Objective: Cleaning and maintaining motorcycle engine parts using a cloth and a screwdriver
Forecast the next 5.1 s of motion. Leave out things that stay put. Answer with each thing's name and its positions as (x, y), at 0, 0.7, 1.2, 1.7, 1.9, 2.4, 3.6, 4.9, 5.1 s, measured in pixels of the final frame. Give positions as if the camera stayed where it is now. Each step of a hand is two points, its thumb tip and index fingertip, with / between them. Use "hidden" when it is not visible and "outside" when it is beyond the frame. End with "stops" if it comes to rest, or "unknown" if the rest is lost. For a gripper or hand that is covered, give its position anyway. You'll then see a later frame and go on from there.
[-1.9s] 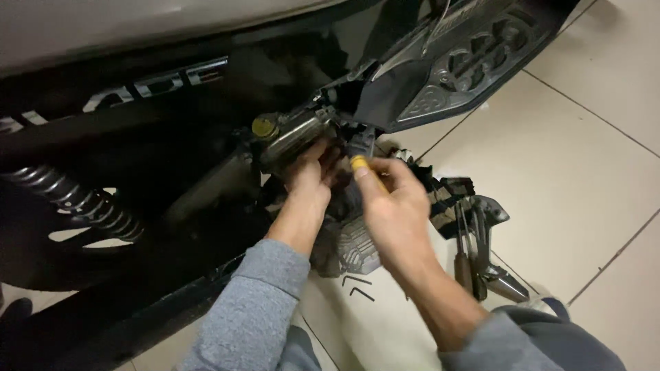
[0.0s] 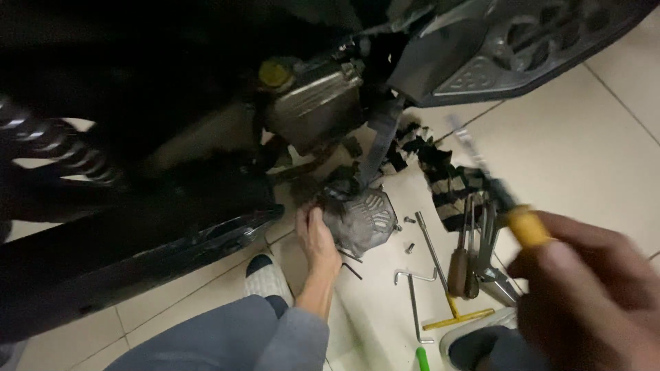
yellow-handled screwdriver: (521, 218) (406, 285) (377, 263) (347, 261) (349, 257) (356, 232) (382, 136) (372, 134) (372, 132)
gray cloth: (338, 218) (243, 320) outside (293, 275) (279, 271) (316, 245) (360, 141) (362, 125) (366, 114)
left hand: (316, 212)/(319, 207) (199, 196)/(213, 195) (321, 295)/(326, 293) (304, 221)/(295, 229) (286, 211)/(302, 214) (328, 180)/(337, 194) (360, 94)/(355, 99) (363, 83)/(353, 99) (368, 82)/(360, 94)
right hand: (548, 248)/(534, 222) (424, 317)/(410, 286) (386, 286)/(376, 262) (357, 283)/(352, 261) (355, 276)/(354, 260) (356, 247)/(355, 234) (383, 142)/(389, 136) (365, 143)/(371, 135) (369, 139)/(376, 134)

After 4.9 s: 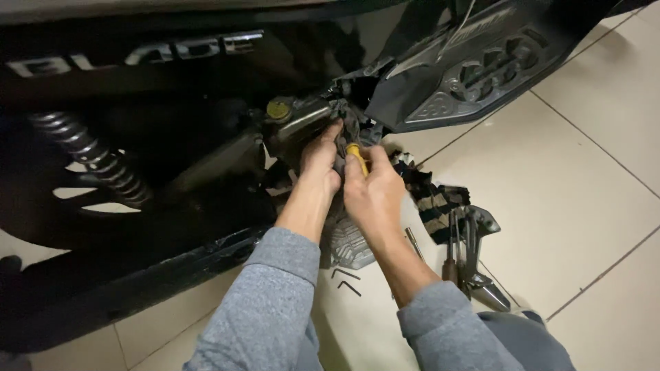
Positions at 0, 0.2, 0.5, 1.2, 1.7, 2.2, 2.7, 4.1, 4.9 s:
yellow-handled screwdriver: (353, 150) (353, 148) (354, 147) (360, 135) (358, 142) (353, 145) (362, 139) (363, 143) (371, 137)
gray cloth: (345, 144) (348, 137) (344, 147) (346, 153) (345, 154) (343, 140) (350, 162) (349, 151) (355, 167)
right hand: (347, 156)/(353, 152) (351, 153)/(356, 151) (352, 152)/(355, 148) (360, 137)/(359, 144) (355, 145)/(357, 146) (355, 150)/(351, 153) (360, 146)/(364, 138) (360, 154)/(363, 144) (371, 146)/(375, 132)

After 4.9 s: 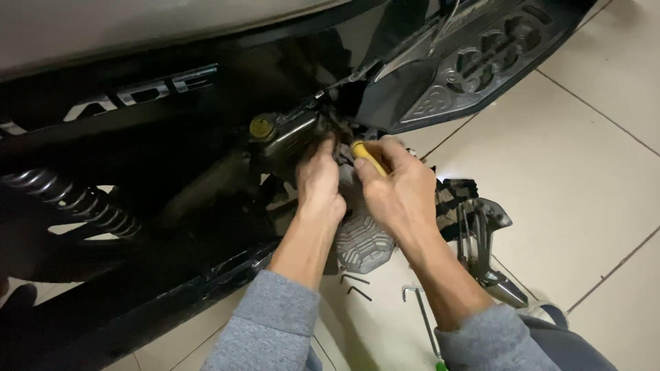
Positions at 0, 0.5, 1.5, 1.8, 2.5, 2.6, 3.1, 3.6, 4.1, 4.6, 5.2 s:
yellow-handled screwdriver: (358, 149) (355, 153) (361, 152) (364, 154) (366, 148) (364, 149) (365, 150) (364, 150) (358, 148) (372, 165) (361, 158)
left hand: (337, 123)/(332, 135) (330, 124)/(323, 135) (352, 127)/(343, 136) (358, 132)/(347, 133) (350, 126)/(341, 133) (355, 121)/(341, 131) (354, 122)/(340, 129) (353, 125)/(341, 131) (350, 123)/(340, 128) (353, 136)/(344, 143) (335, 125)/(334, 137)
right hand: (358, 160)/(362, 142) (357, 164)/(360, 150) (360, 163)/(362, 148) (363, 167)/(365, 150) (367, 163)/(367, 144) (364, 163)/(366, 144) (365, 166)/(364, 149) (364, 164)/(364, 144) (363, 169)/(358, 149) (367, 182)/(376, 172) (361, 175)/(364, 162)

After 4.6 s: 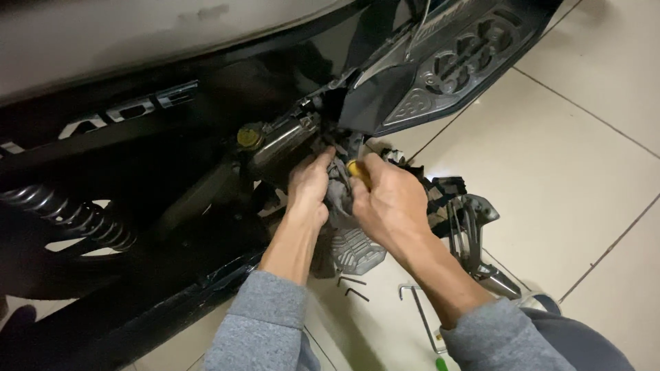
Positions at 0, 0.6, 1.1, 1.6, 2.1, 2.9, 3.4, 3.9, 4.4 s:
yellow-handled screwdriver: (354, 167) (343, 161) (357, 163) (361, 171) (369, 177) (360, 179) (359, 168) (340, 161) (334, 158)
left hand: (335, 141)/(329, 148) (317, 131)/(319, 142) (306, 137)/(310, 146) (302, 136)/(309, 149) (312, 128)/(315, 143) (326, 132)/(325, 143) (351, 146)/(351, 150) (326, 133)/(327, 142) (329, 130)/(329, 138)
right hand: (350, 183)/(358, 174) (343, 177)/(346, 165) (357, 178)/(361, 166) (367, 178)/(370, 167) (375, 189)/(375, 179) (365, 191)/(365, 180) (363, 178)/(367, 170) (339, 162)/(346, 160) (334, 161)/(340, 159)

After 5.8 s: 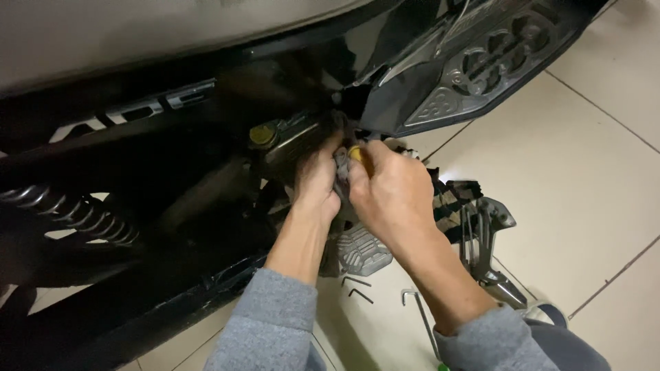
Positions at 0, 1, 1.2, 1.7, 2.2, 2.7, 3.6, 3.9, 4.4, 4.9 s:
yellow-handled screwdriver: (356, 154) (353, 154) (357, 158) (357, 155) (361, 160) (363, 161) (355, 160) (352, 167) (348, 205) (315, 225)
gray cloth: (342, 170) (340, 173) (343, 179) (345, 179) (345, 178) (346, 179) (344, 178) (345, 180) (333, 188) (312, 213)
left hand: (346, 121)/(348, 130) (343, 123)/(335, 130) (348, 125)/(337, 128) (350, 125)/(339, 129) (350, 132)/(340, 138) (347, 130)/(337, 140) (345, 127)/(337, 137) (346, 131)/(342, 138) (324, 172)/(310, 176) (303, 181)/(276, 172)
right hand: (355, 164)/(361, 159) (358, 158)/(356, 166) (366, 156)/(357, 166) (363, 153)/(357, 169) (363, 167)/(366, 175) (359, 177)/(365, 161) (356, 177)/(359, 163) (349, 185)/(352, 168) (344, 215)/(352, 199) (308, 233)/(316, 227)

